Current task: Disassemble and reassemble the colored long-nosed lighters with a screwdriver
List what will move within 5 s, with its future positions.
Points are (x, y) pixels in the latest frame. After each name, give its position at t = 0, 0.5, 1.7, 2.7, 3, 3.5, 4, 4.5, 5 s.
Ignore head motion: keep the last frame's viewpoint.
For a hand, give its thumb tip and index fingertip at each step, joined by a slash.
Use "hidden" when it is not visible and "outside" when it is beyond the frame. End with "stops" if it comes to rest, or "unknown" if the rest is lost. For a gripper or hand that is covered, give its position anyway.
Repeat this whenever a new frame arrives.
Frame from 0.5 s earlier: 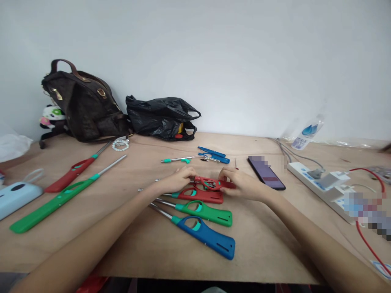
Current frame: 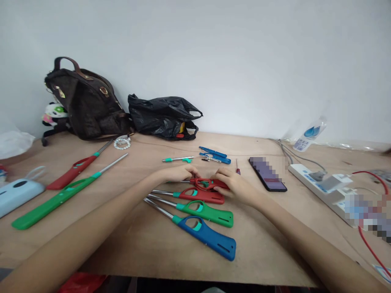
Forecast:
red long-nosed lighter body: (203, 184) (204, 186) (203, 186) (203, 185) (202, 185) (202, 185) (202, 183) (205, 174) (206, 174)
red lighter casing half: (214, 183) (214, 185) (213, 184) (213, 183) (212, 183) (212, 183) (211, 181) (213, 173) (214, 172)
left hand: (188, 179)/(201, 183) (197, 182)/(202, 184) (197, 182)/(201, 184) (198, 181)/(202, 182) (199, 181)/(201, 182) (198, 179)/(204, 180) (196, 177)/(203, 178) (192, 176)/(209, 171) (195, 176)/(211, 172)
right hand: (215, 187)/(211, 184) (214, 188)/(210, 185) (214, 187)/(209, 184) (214, 186)/(208, 180) (211, 190)/(201, 176) (212, 190)/(204, 180) (212, 189)/(205, 179) (216, 177)/(210, 174) (218, 175)/(210, 171)

